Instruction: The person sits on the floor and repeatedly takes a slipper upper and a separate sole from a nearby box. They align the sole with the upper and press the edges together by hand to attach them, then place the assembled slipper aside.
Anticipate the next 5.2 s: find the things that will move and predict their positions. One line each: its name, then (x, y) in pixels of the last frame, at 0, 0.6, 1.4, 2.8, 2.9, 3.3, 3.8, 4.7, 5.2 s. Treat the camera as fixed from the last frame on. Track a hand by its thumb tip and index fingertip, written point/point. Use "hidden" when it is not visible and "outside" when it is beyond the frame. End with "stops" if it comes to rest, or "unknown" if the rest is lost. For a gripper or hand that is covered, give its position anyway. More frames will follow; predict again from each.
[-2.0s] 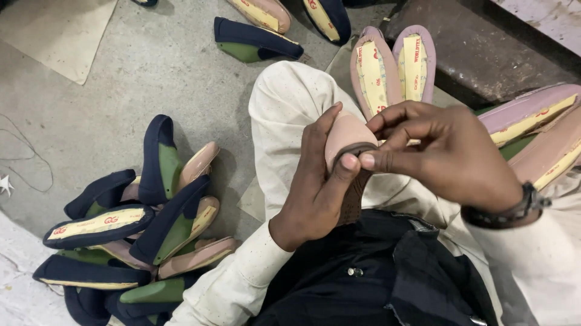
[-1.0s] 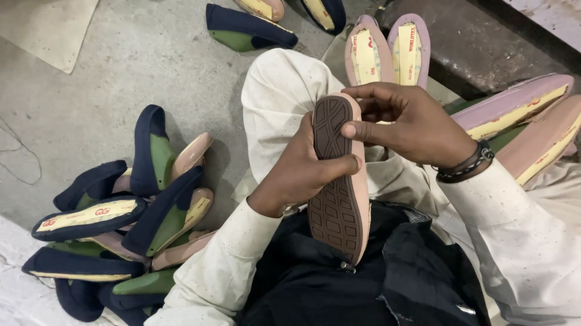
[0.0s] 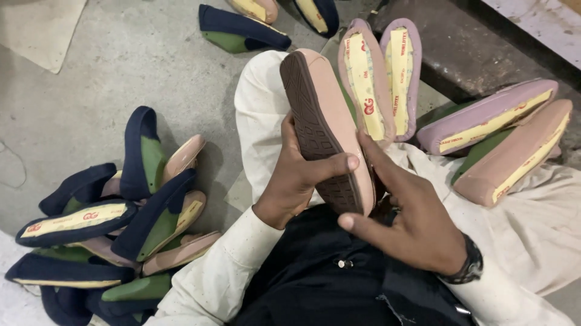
pink slipper with brown sole: (327, 134) (323, 144) (330, 144) (378, 167) (382, 165) (390, 171) (408, 164) (419, 118) (408, 159)
left hand: (353, 160)/(317, 108) (332, 157)/(300, 121) (340, 201)/(311, 117) (394, 157)/(377, 115) (395, 154)/(385, 104) (400, 148)/(403, 123) (401, 97)/(384, 127) (448, 42)/(402, 75) (418, 120)/(428, 93)
right hand: (344, 218)/(361, 131) (341, 182)/(354, 158) (338, 110)/(331, 59) (392, 166)/(413, 193) (416, 165)/(405, 153) (392, 168)/(408, 137) (463, 118)/(417, 111) (392, 193)/(399, 152) (396, 164)/(441, 85)

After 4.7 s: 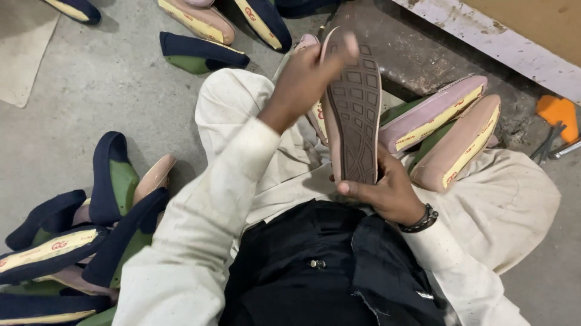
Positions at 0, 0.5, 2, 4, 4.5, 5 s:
pink slipper with brown sole: (352, 113) (345, 150) (23, 81) (129, 73) stops
brown board box lid: (522, 32) (522, 32) hidden hidden hidden outside
left hand: (355, 44)/(332, 77) (343, 113)/(355, 90) (30, 85)/(36, 103) outside outside (509, 92)/(501, 69)
right hand: (340, 185)/(346, 147) (334, 156)/(362, 82) (201, 148)/(185, 116) unknown

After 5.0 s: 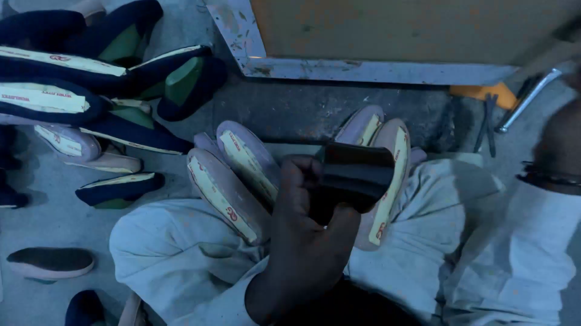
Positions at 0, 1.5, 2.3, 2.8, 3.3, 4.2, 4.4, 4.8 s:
pink slipper upper on green last: (386, 186) outside (65, 325) (76, 319) (68, 317) (173, 309) (170, 308) (178, 300)
brown rubber sole: (352, 177) (169, 312) outside outside outside (176, 311) (175, 308) (178, 304)
left hand: (350, 199)/(330, 179) (57, 317)/(6, 308) outside/(11, 305) outside/(24, 307) outside outside outside outside
right hand: (536, 93)/(536, 81) (161, 302)/(157, 260) (128, 299)/(111, 264) (132, 301)/(116, 264) (163, 311)/(145, 266) (180, 255)/(173, 234) (176, 253)/(173, 233) (176, 248)/(169, 228)

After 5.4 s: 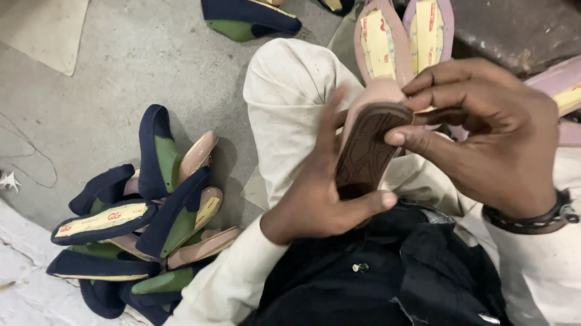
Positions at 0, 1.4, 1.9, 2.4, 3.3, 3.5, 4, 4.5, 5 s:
pink slipper upper on green last: (368, 136) (370, 161) (355, 168) (359, 170) (347, 148) (342, 149) (341, 143) (380, 145) (400, 156)
brown rubber sole: (368, 149) (370, 166) (351, 170) (354, 171) (334, 151) (331, 150) (332, 145) (380, 154) (395, 160)
left hand: (391, 202)/(348, 98) (361, 100)/(380, 61) (376, 161)/(355, 100) (387, 166)/(355, 118) (387, 190)/(346, 142) (373, 182)/(337, 138) (369, 175)/(326, 124) (335, 142)/(320, 108) (403, 166)/(403, 103)
right hand: (386, 140)/(412, 108) (406, 101)/(397, 60) (369, 117)/(357, 76) (364, 154)/(358, 85) (375, 211)/(382, 156) (371, 208)/(379, 160) (320, 100)/(342, 81) (434, 184)/(441, 134) (415, 203)/(427, 177)

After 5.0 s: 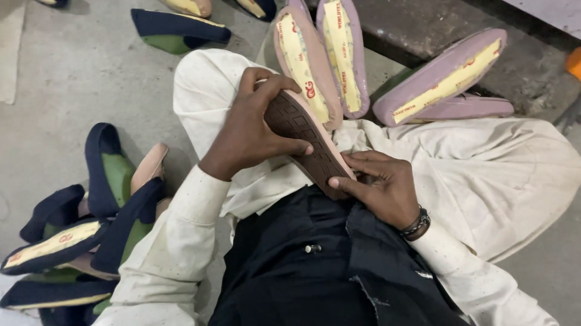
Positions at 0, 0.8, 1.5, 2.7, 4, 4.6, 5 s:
pink slipper upper on green last: (310, 140) (314, 135) (316, 142) (335, 158) (346, 123) (352, 151) (329, 147)
brown rubber sole: (307, 145) (312, 138) (313, 146) (335, 171) (348, 130) (356, 162) (327, 155)
left hand: (311, 149)/(299, 91) (324, 162)/(318, 87) (331, 148)/(306, 105) (321, 103)/(334, 113) (361, 114)/(348, 39) (365, 118)/(371, 99) (343, 122)/(336, 93)
right hand: (334, 182)/(342, 157) (327, 168)/(339, 156) (327, 163)/(339, 141) (333, 124)/(347, 123) (340, 196)/(345, 145) (375, 105)/(364, 88) (352, 90)/(335, 73)

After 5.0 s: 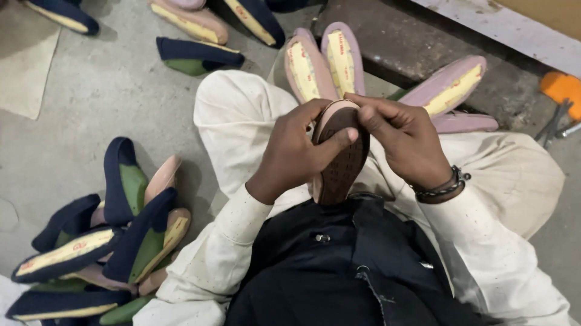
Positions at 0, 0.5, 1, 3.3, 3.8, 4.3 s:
pink slipper upper on green last: (340, 152) (138, 76) (79, 99) stops
brown rubber sole: (341, 156) (127, 75) hidden (78, 90) stops
brown rubber sole: hidden hidden hidden outside (406, 68) (406, 134)
pink slipper upper with yellow insole: (309, 69) (309, 69) (309, 69) (309, 69) (309, 69) (312, 87)
brown board box lid: (549, 18) hidden hidden hidden outside outside
left hand: (355, 127)/(347, 106) (50, 114)/(67, 131) (98, 110)/(102, 112) outside (396, 125)/(392, 108) (322, 60)/(283, 53)
right hand: (361, 102)/(346, 89) (296, 127)/(292, 121) (257, 148)/(256, 145) unknown

